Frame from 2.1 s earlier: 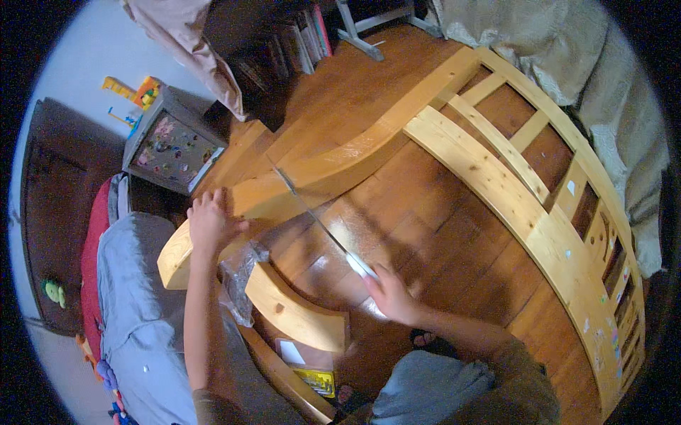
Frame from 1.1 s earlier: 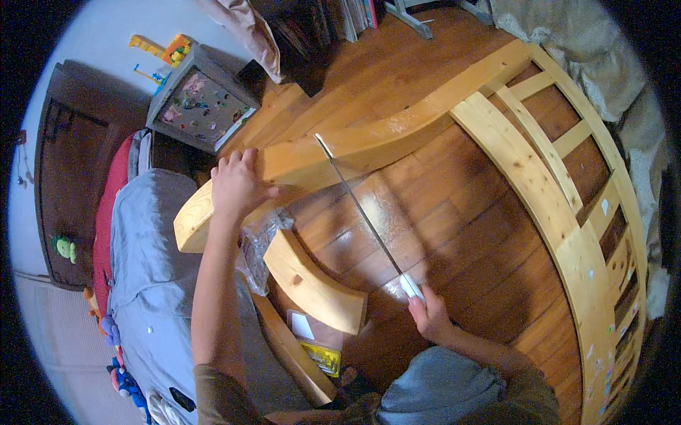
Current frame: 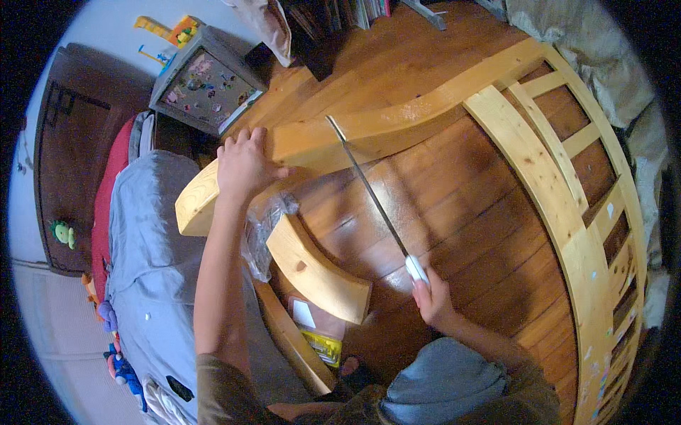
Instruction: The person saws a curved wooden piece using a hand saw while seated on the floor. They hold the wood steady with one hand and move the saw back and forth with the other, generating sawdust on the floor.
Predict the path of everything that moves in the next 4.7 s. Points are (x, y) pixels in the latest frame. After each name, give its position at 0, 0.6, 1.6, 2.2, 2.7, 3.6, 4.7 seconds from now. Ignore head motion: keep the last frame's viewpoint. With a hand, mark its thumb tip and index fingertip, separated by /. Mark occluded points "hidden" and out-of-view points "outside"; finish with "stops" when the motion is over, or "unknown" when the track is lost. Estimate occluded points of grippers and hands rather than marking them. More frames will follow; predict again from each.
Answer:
hand saw with red and white handle: (395, 236) (394, 233) (382, 217) (376, 216) (355, 180) (378, 225) (393, 256)
left hand: (278, 173)/(259, 135) (279, 171)/(261, 133) (272, 170)/(256, 133) (266, 170)/(253, 130) (265, 167)/(251, 128) (272, 173)/(255, 134) (278, 171)/(259, 132)
right hand: (409, 270)/(407, 264) (412, 273)/(411, 267) (396, 261)/(398, 254) (396, 261)/(398, 256) (372, 223)/(376, 220) (397, 269)/(400, 258) (411, 302)/(410, 292)

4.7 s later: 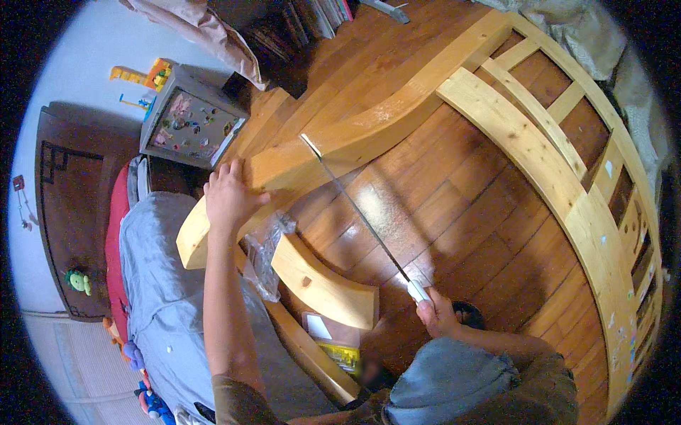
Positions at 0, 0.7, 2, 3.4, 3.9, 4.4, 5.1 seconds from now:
hand saw with red and white handle: (392, 258) (367, 218) (326, 162) (378, 205) (366, 188) (352, 172) (348, 200)
left hand: (264, 197)/(240, 163) (262, 198)/(240, 164) (265, 196)/(242, 163) (274, 193)/(246, 163) (276, 192)/(248, 163) (276, 191)/(249, 159) (265, 198)/(239, 165)
right hand: (416, 301)/(415, 291) (390, 253)/(388, 251) (344, 190)/(349, 194) (404, 248)/(400, 251) (400, 235)/(396, 232) (375, 204)/(373, 208) (374, 241)/(376, 234)

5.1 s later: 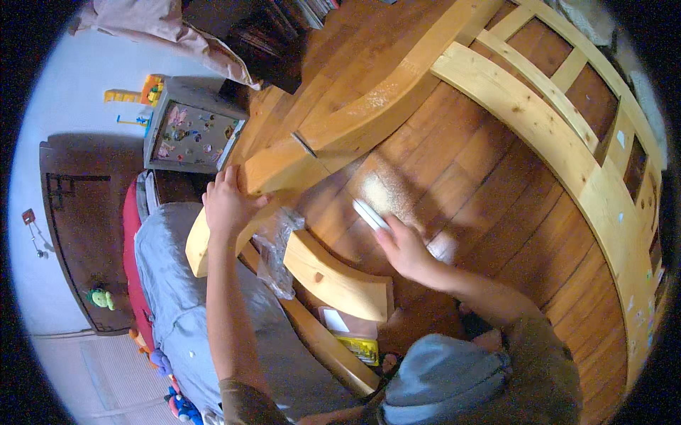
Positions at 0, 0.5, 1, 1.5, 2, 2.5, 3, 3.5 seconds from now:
hand saw with red and white handle: (347, 192) (329, 167) (333, 172) (373, 203) (387, 213) (395, 202) (377, 210) (361, 227)
left hand: (264, 200)/(233, 171) (266, 196)/(234, 166) (266, 196)/(235, 165) (264, 199)/(237, 170) (401, 299)/(383, 272) (451, 265)/(425, 240) (439, 271)/(413, 251) (428, 276)/(409, 257)
right hand: (377, 233)/(380, 225) (354, 202)/(363, 203) (365, 210)/(370, 208) (401, 242)/(398, 236) (416, 255)/(414, 261) (419, 242)/(416, 248) (404, 250)/(410, 247) (389, 264)/(397, 262)

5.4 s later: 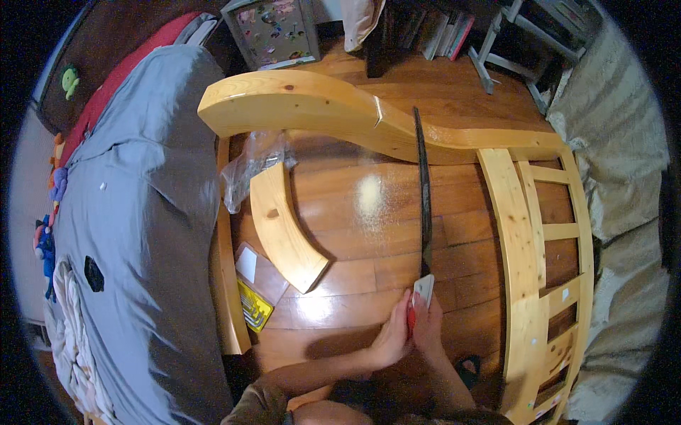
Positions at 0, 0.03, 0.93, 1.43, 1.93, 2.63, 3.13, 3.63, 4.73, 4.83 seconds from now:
hand saw with red and white handle: (427, 244) (427, 237) (389, 203) (394, 220) (385, 204) (376, 235) (378, 200) (376, 144) (371, 236) (376, 187)
left hand: (415, 331)/(405, 292) (414, 328)/(404, 289) (396, 281)/(376, 244) (394, 288)/(381, 262) (389, 265)/(386, 254) (379, 281)/(380, 277) (383, 256)/(381, 251) (385, 202)/(376, 187) (378, 286)/(377, 277) (377, 250)/(372, 238)
right hand: (415, 294)/(414, 287) (415, 290)/(412, 284) (388, 242)/(381, 245) (385, 262)/(382, 255) (381, 248)/(381, 247) (369, 274)/(373, 262) (373, 242)/(372, 239) (373, 172)/(370, 186) (368, 277)/(372, 269) (366, 229)/(367, 228)

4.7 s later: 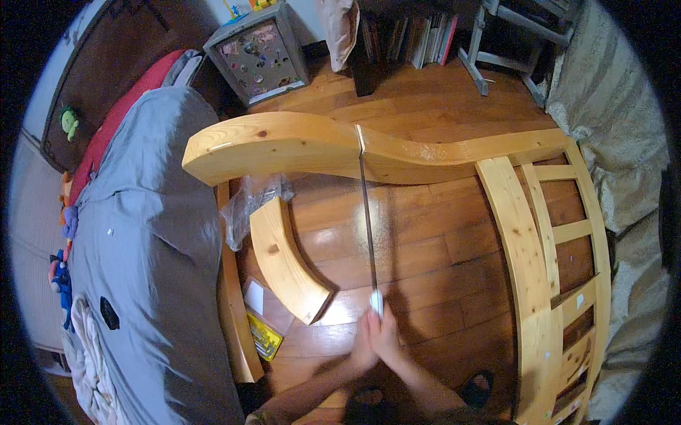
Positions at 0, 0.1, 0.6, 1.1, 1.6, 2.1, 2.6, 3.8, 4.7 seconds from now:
hand saw with red and white handle: (372, 266) (373, 217) (369, 267) (366, 182) (370, 230) (365, 233) (368, 205) (363, 216) (379, 231)
left hand: (382, 314)/(381, 305) (378, 280)/(373, 268) (379, 314)/(380, 310) (383, 249)/(367, 228) (380, 293)/(378, 284) (387, 295)/(383, 286) (387, 276)/(375, 257) (380, 287)/(370, 272) (391, 297)/(378, 278)
right hand: (371, 307)/(375, 298) (366, 260)/(367, 258) (372, 305)/(371, 299) (364, 216)/(365, 225) (371, 277)/(369, 273) (374, 280)/(372, 286) (369, 249)/(368, 252) (366, 261)/(365, 263) (378, 274)/(378, 274)

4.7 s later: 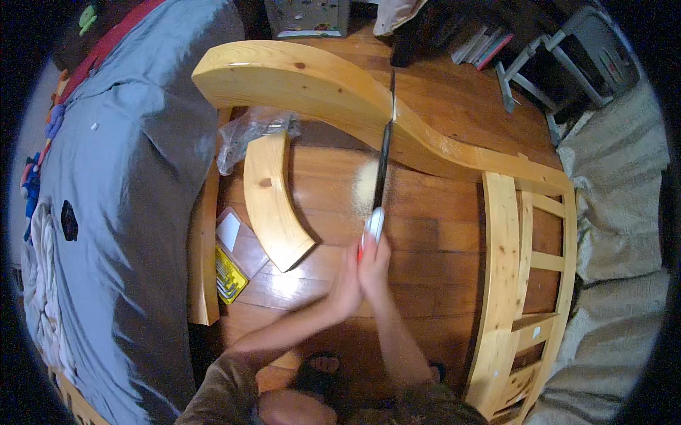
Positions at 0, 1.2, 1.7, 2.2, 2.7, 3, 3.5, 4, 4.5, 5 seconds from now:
hand saw with red and white handle: (379, 193) (369, 200) (342, 225) (340, 235) (369, 153) (368, 161) (368, 170) (364, 168) (371, 162) (380, 135)
left hand: (373, 264)/(363, 241) (366, 260)/(360, 244) (347, 277)/(336, 263) (348, 292)/(341, 277) (370, 225)/(367, 210) (375, 224)/(372, 211) (366, 246)/(361, 229) (342, 252)/(347, 208) (301, 113)/(302, 64) (305, 110)/(307, 61)
right hand: (368, 237)/(365, 237) (353, 240)/(354, 240) (337, 269)/(340, 267) (337, 280)/(344, 275) (358, 186)/(354, 198) (356, 201)/(355, 207) (357, 214)/(354, 218) (361, 205)/(359, 211) (366, 189)/(359, 199) (382, 166)/(372, 181)

